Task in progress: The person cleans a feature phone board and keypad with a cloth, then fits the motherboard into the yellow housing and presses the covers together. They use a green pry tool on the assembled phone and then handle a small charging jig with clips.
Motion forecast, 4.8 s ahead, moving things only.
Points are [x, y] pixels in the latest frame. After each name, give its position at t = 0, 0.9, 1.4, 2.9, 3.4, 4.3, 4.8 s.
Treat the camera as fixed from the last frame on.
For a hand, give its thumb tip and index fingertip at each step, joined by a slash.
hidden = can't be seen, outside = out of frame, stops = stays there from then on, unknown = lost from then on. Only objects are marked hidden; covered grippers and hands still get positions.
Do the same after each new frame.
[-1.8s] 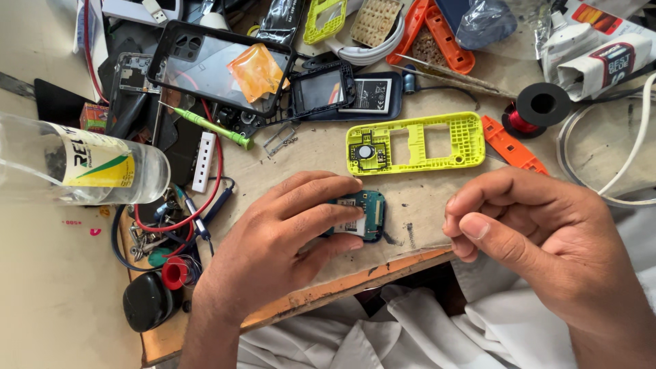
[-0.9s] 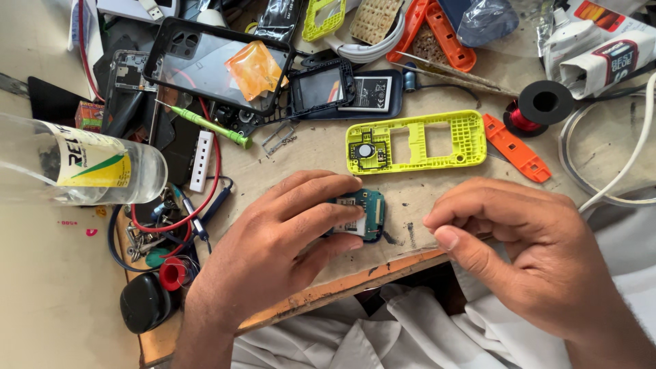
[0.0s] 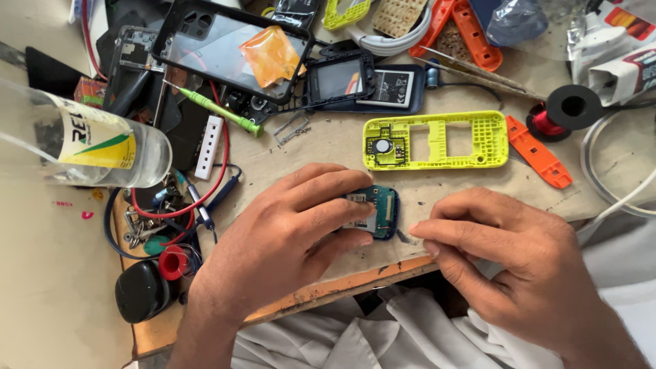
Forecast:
blue feature phone body with green circuit board: [362, 211] [378, 212] [385, 211] [359, 184] [368, 200] [381, 224] [389, 196]
left hand: [366, 247]/[365, 213] [378, 250]/[378, 215] [387, 249]/[385, 212] [341, 175]/[278, 136] [358, 206]/[331, 186] [380, 226]/[361, 206] [380, 213]/[345, 167]
right hand: [438, 248]/[421, 225] [439, 248]/[419, 227] [448, 231]/[443, 201] [415, 212]/[461, 104] [441, 190]/[426, 151] [455, 221]/[436, 198] [444, 194]/[430, 167]

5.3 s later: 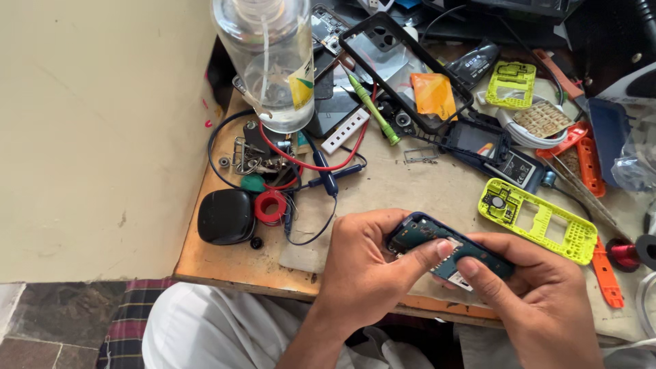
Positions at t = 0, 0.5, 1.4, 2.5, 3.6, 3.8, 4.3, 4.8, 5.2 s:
blue feature phone body with green circuit board: [450, 252] [470, 252] [485, 260] [476, 253] [417, 212] [418, 212] [416, 207] [419, 209] [429, 216]
yellow phone housing frame: [537, 221] [537, 221] [537, 221] [537, 221] [539, 210] [530, 215] [522, 211] [525, 221] [493, 204]
left hand: [446, 248]/[444, 245] [453, 241]/[465, 230] [469, 260]/[473, 232] [451, 232]/[457, 208] [408, 192]/[436, 189] [408, 192]/[431, 185] [389, 190]/[419, 174] [392, 194]/[420, 174] [404, 198]/[437, 180]
right hand: [469, 268]/[464, 244] [497, 265]/[490, 234] [506, 275]/[508, 249] [501, 258]/[499, 246] [535, 232]/[550, 185] [522, 238]/[542, 181] [504, 241]/[534, 173] [544, 197]/[537, 187] [525, 181]/[515, 172]

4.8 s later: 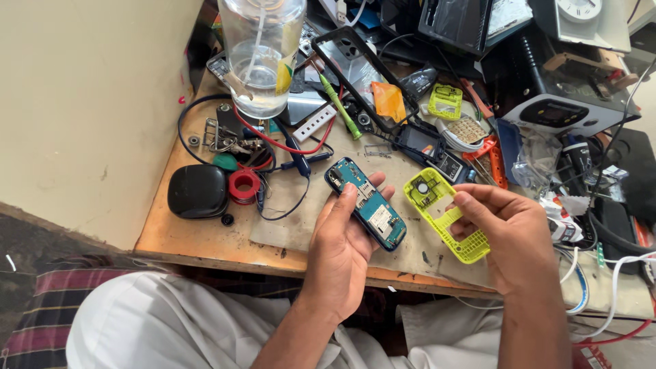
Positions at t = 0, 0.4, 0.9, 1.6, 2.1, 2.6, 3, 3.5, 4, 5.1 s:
blue feature phone body with green circuit board: [366, 204] [375, 210] [374, 217] [367, 219] [366, 218] [355, 220] [353, 216] [378, 220] stops
yellow phone housing frame: [448, 216] [426, 199] [423, 189] [437, 186] [400, 187] [367, 209] [370, 212] [411, 205] [419, 206] [389, 197]
left hand: [344, 189]/[367, 174] [355, 192]/[382, 179] [352, 202]/[376, 183] [341, 204]/[370, 184] [324, 204]/[365, 187] [329, 207]/[370, 192] [368, 219]/[376, 192] [371, 214]/[385, 187] [383, 223]/[387, 189] [338, 206]/[384, 192]
right hand: [461, 198]/[456, 191] [449, 183]/[442, 176] [458, 175]/[424, 172] [477, 174]/[442, 168] [403, 213]/[416, 185] [351, 229]/[378, 191] [366, 231]/[382, 193] [426, 200]/[422, 178] [446, 191]/[431, 175] [408, 217]/[408, 191]

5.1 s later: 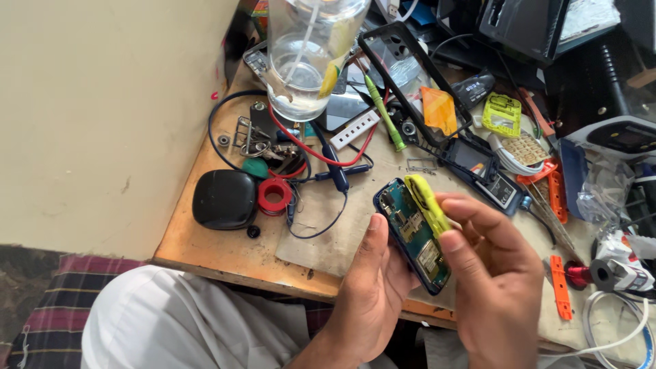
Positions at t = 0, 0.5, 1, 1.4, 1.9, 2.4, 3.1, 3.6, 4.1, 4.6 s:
blue feature phone body with green circuit board: [412, 235] [400, 236] [404, 237] [406, 234] [404, 227] [413, 248] [392, 249] [410, 245] [414, 245] [415, 247]
yellow phone housing frame: [433, 215] [420, 229] [425, 228] [426, 227] [426, 230] [428, 240] [406, 240] [409, 244] stops
left hand: [372, 216]/[422, 205] [372, 218]/[425, 198] [369, 214]/[425, 196] [373, 215]/[427, 192] [421, 225]/[438, 205] [416, 224]/[433, 202] [390, 225]/[404, 202] [393, 224]/[411, 205] [397, 223]/[416, 204] [407, 227]/[417, 206]
right hand: [448, 237]/[450, 207] [400, 258]/[410, 236] [415, 250]/[428, 218] [413, 251]/[422, 224] [426, 256]/[426, 227] [428, 210]/[424, 191] [411, 206]/[411, 199] [429, 209]/[434, 198] [436, 216]/[436, 202] [459, 203]/[449, 190]

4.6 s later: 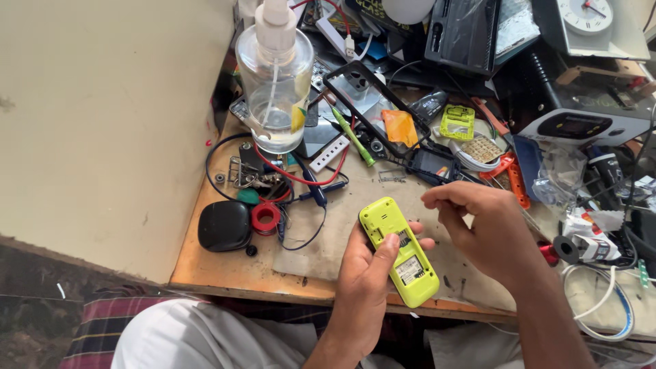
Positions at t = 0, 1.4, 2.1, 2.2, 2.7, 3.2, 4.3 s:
blue feature phone body with green circuit board: [403, 254] [468, 286] [484, 296] [485, 293] [425, 257] [413, 256] [424, 261]
yellow phone housing frame: [399, 252] [473, 295] [488, 303] [488, 300] [426, 265] [413, 265] [424, 256]
left hand: [392, 236]/[400, 216] [476, 315]/[453, 271] [488, 329]/[461, 295] [489, 327]/[465, 290] [426, 277]/[420, 253] [410, 276]/[407, 259] [412, 249]/[422, 241]
right hand: [439, 208]/[428, 198] [557, 205]/[497, 262] [566, 219]/[502, 276] [569, 215]/[503, 276] [471, 249]/[466, 242] [452, 270]/[445, 246] [448, 222]/[434, 202]

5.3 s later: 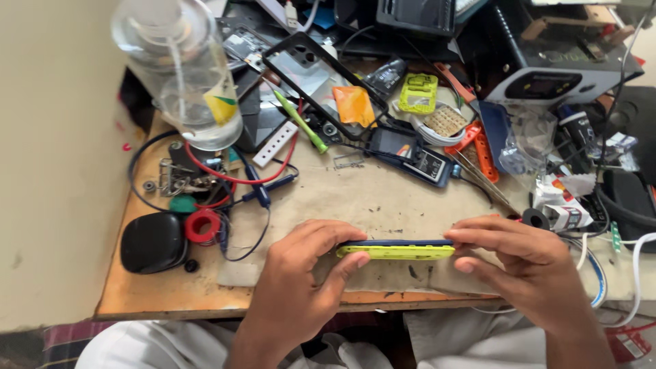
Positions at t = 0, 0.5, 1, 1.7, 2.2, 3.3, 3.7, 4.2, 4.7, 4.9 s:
blue feature phone body with green circuit board: [396, 243] [402, 256] [401, 263] [406, 251] [398, 243] [362, 235] [379, 246] [386, 256] stops
yellow phone housing frame: [396, 252] [402, 264] [401, 270] [406, 262] [393, 257] [358, 246] [379, 255] [385, 264] stops
left hand: [362, 259]/[357, 237] [370, 272]/[366, 248] [380, 277]/[375, 259] [368, 263]/[370, 239] [394, 265]/[389, 231] [326, 245]/[329, 216] [352, 265]/[349, 239] [379, 272]/[377, 249] [379, 273]/[378, 255] [378, 271]/[372, 244]
right hand: [463, 264]/[457, 236] [451, 270]/[446, 249] [442, 275]/[435, 250] [432, 274]/[433, 234] [410, 269]/[412, 231] [387, 269]/[383, 238] [426, 267]/[416, 235] [427, 275]/[419, 249] [426, 280]/[419, 253] [429, 276]/[421, 250]

